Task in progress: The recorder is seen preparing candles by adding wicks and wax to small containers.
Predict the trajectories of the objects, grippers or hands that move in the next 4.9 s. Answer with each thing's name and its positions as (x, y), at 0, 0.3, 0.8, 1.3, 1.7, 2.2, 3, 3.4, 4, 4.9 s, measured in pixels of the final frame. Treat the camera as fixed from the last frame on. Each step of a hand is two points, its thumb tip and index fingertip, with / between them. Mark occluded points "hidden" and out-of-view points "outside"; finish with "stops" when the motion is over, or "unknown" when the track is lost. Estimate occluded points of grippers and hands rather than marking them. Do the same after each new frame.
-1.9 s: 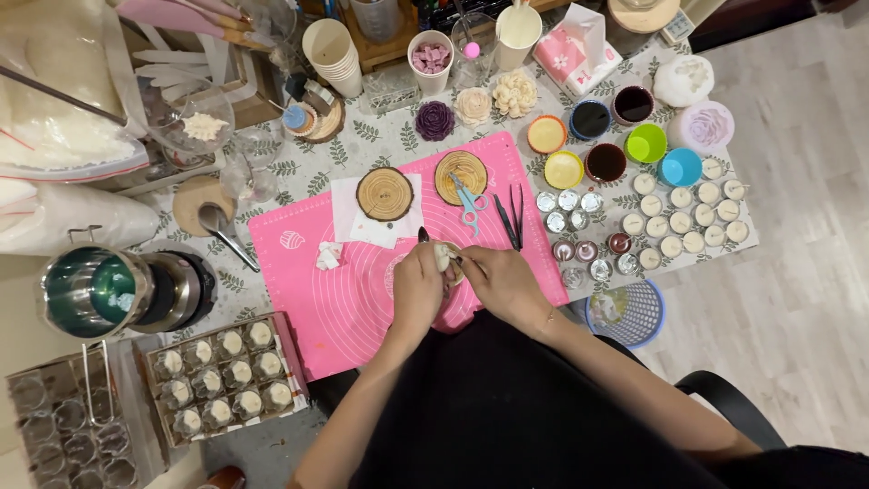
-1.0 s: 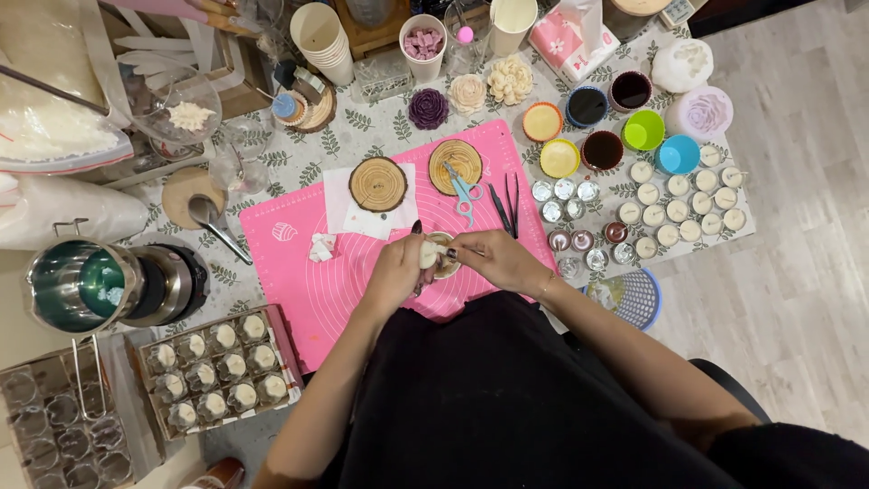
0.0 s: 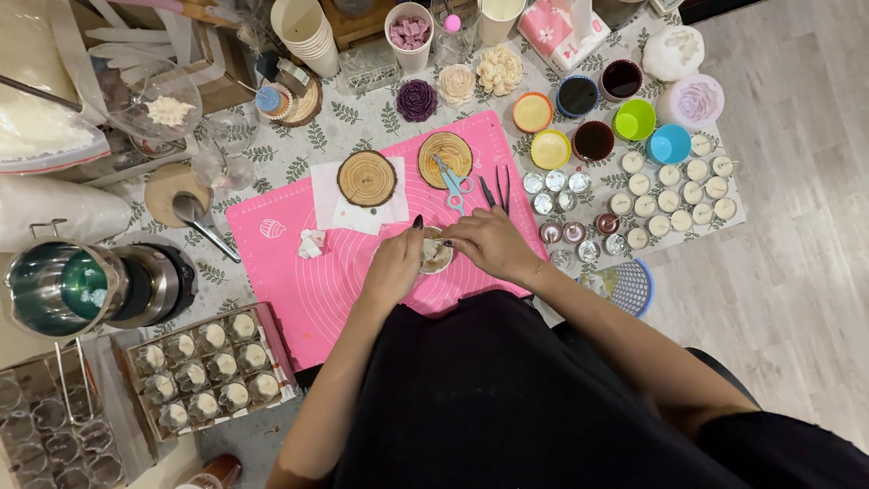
wooden stir stick: (439, 239) (445, 245) (452, 244) (446, 249) (474, 238) (433, 243) (440, 255) (444, 245) stops
left hand: (417, 226)/(430, 241) (417, 235)/(412, 239) (410, 232)/(412, 247) (404, 233)/(414, 250) (402, 231)/(415, 260) (417, 257)/(412, 241) (407, 242)/(416, 262) (409, 244)/(422, 252) (419, 251)/(412, 239) (408, 242)/(421, 249)
right hand: (454, 246)/(446, 239) (458, 249)/(455, 242) (471, 245)/(468, 237) (465, 249)/(468, 242) (489, 240)/(495, 240) (462, 254)/(439, 237) (456, 257)/(452, 255) (461, 251)/(454, 244) (463, 252)/(465, 253) (459, 255)/(448, 243)

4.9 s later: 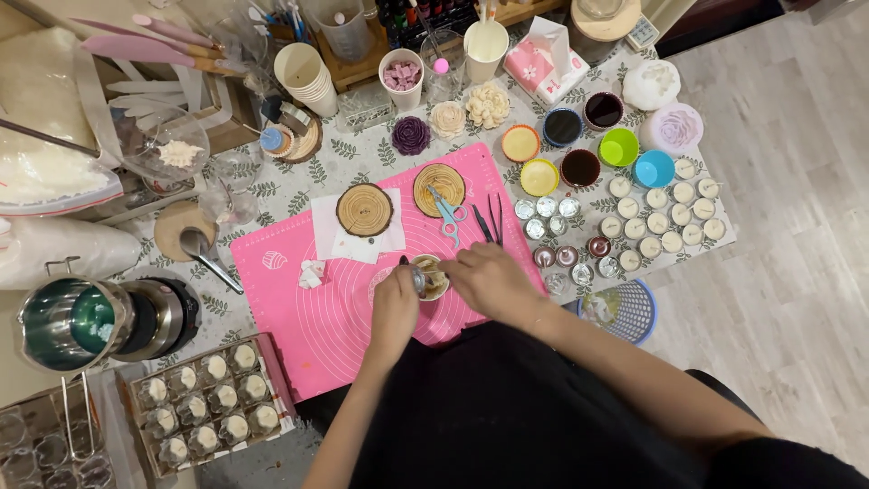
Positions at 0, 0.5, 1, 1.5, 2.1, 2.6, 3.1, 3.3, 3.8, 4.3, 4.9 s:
wooden stir stick: (433, 269) (439, 279) (471, 271) (511, 256) (608, 220) (593, 208) (606, 205) (600, 210) (597, 201) (603, 196) (508, 201)
metal tealight tin: (418, 278) (419, 279) (405, 268) (502, 266) (607, 229) (601, 219) (600, 219) (594, 224) (595, 224) (590, 201) (500, 219)
left hand: (402, 267)/(417, 274) (411, 266)/(422, 279) (393, 263)/(406, 258) (476, 259)/(499, 253) (534, 279)/(532, 244) (556, 268)/(564, 228) (555, 269)/(573, 230) (554, 263)/(570, 224) (568, 244)/(571, 213) (575, 220)/(578, 179) (487, 229)/(490, 198)
right hand: (451, 277)/(440, 266) (459, 285)/(446, 278) (496, 289)/(480, 266) (500, 286)/(506, 245) (593, 240)/(611, 220) (595, 219)/(602, 202) (611, 215)/(613, 206) (606, 225)/(605, 221) (595, 212)/(601, 218) (602, 210)/(605, 207) (514, 216)/(514, 210)

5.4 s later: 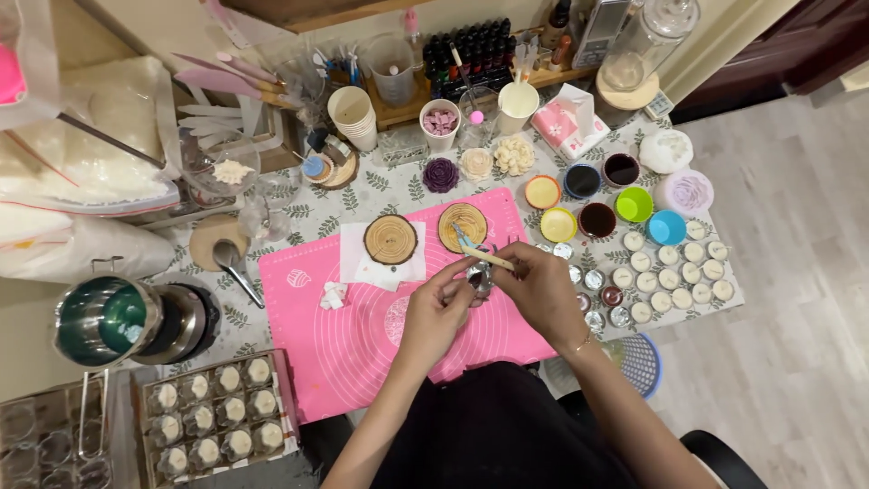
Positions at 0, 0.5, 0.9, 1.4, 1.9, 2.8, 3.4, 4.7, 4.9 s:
wooden stir stick: (487, 257) (579, 259) (583, 242) (584, 254) (577, 268) (615, 272) (538, 276) (383, 333) (393, 329)
metal tealight tin: (478, 278) (579, 275) (588, 262) (585, 272) (591, 279) stops
metal tealight tin: (622, 277) (622, 277) (622, 277) (622, 277) (622, 277) (611, 283) (509, 289) (390, 318) (399, 317)
left hand: (470, 285)/(475, 259) (486, 305)/(478, 262) (491, 311)/(489, 281) (484, 311)/(483, 279) (451, 294)/(441, 266) (465, 284)/(452, 253) (519, 275)/(525, 251) (348, 318)/(375, 324) (361, 314)/(386, 326)
right hand: (497, 270)/(496, 258) (581, 271)/(586, 260) (592, 253)/(597, 247) (590, 264)/(590, 254) (589, 278)/(564, 277) (626, 281)/(628, 273) (539, 289)/(540, 279) (386, 360)/(396, 348) (398, 356)/(405, 355)

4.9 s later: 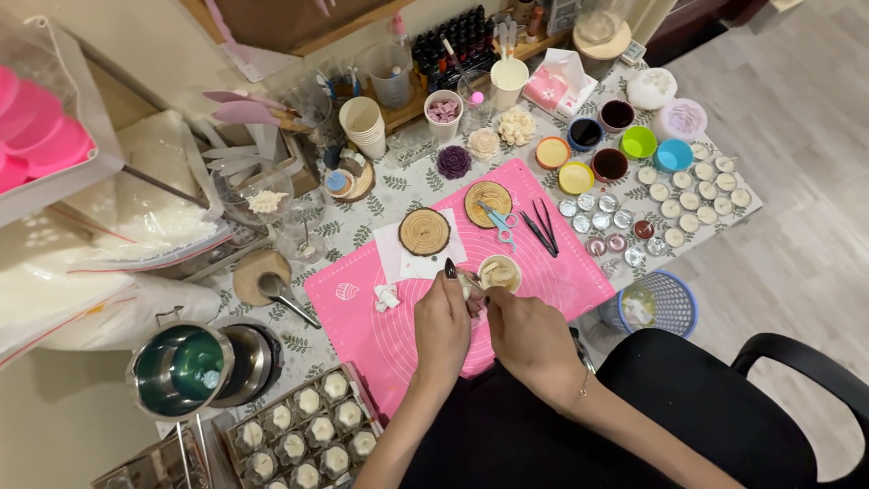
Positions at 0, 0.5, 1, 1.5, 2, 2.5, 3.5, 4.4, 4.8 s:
wooden stir stick: (478, 284) (504, 267) (511, 256) (504, 260) (497, 267) (505, 262) (502, 253) (513, 254) (508, 260)
metal tealight tin: (464, 287) (495, 264) (505, 252) (497, 251) (497, 257) (498, 258) (496, 255) (495, 264) (497, 267)
left hand: (451, 271)/(472, 281) (478, 251)/(490, 275) (490, 237)/(498, 270) (477, 237)/(495, 268) (478, 246)/(497, 267) (478, 253)/(498, 271) (480, 239)/(488, 278) (477, 253)/(483, 270) (484, 271)/(483, 260)
right hand: (491, 305)/(494, 304) (521, 282)/(517, 279) (531, 268)/(513, 252) (520, 262)/(507, 260) (517, 271)/(504, 279) (518, 266)/(506, 263) (519, 257)/(507, 254) (528, 255)/(521, 251) (523, 263)/(515, 258)

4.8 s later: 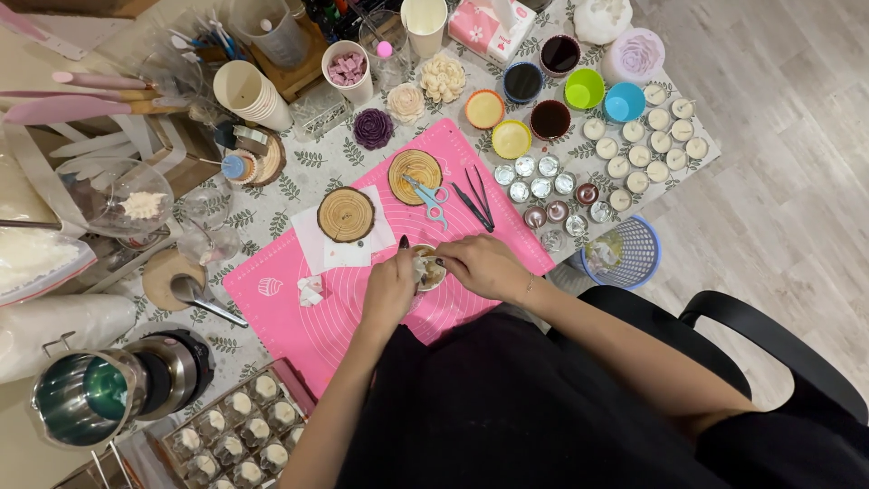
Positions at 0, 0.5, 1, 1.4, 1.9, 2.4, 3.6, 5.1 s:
wooden stir stick: (430, 258) (424, 256) (425, 253) (446, 249) (421, 260) (426, 261) (415, 265) (425, 258)
left hand: (409, 267)/(412, 251) (408, 262)/(407, 272) (388, 257)/(407, 271) (386, 253)/(401, 275) (401, 250)/(427, 271) (407, 270)/(408, 266) (389, 253)/(414, 294) (393, 261)/(419, 295)
right hand: (446, 261)/(439, 255) (450, 261)/(431, 253) (458, 259)/(439, 242) (481, 254)/(451, 235) (452, 269)/(428, 251) (459, 274)/(437, 262) (441, 273)/(424, 262) (454, 268)/(435, 255)

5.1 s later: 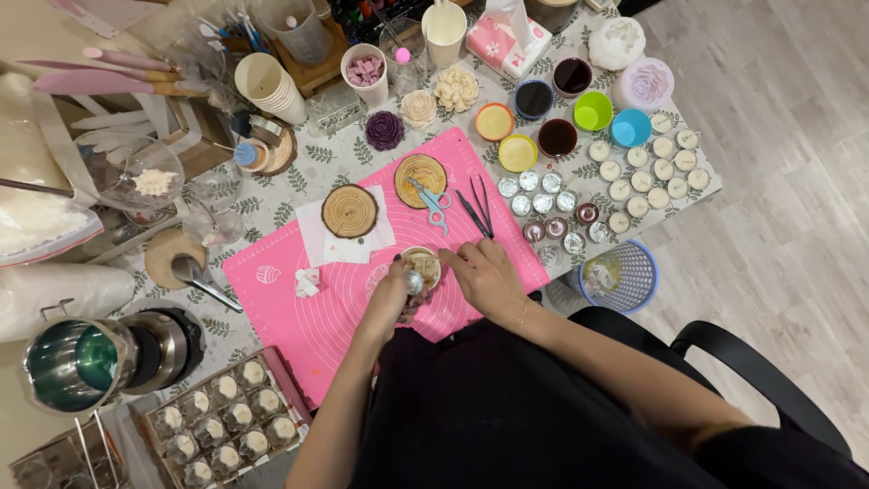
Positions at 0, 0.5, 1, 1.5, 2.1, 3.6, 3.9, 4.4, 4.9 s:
wooden stir stick: (429, 257) (445, 257) (474, 249) (583, 180) (600, 170) (450, 219) (430, 250) (421, 259) (420, 261)
metal tealight tin: (413, 283) (404, 283) (456, 269) (586, 197) (583, 179) stops
metal tealight tin with white wax: (619, 221) (619, 221) (619, 221) hidden hidden (427, 240) (405, 254) (406, 258) (411, 260)
left hand: (397, 258)/(420, 294) (390, 268)/(409, 289) (444, 269)/(447, 249) (482, 236)/(477, 211) (452, 232)/(449, 214) (406, 239)/(428, 221) (387, 253)/(406, 234) (391, 251)/(412, 236) (398, 247)/(411, 241)
right hand: (457, 269)/(439, 254) (466, 267)/(463, 252) (477, 264)/(471, 243) (591, 193)/(592, 189) (603, 180)/(610, 177) (468, 242)/(468, 217) (450, 266)/(452, 256) (433, 273)/(441, 271) (435, 273)/(443, 273)

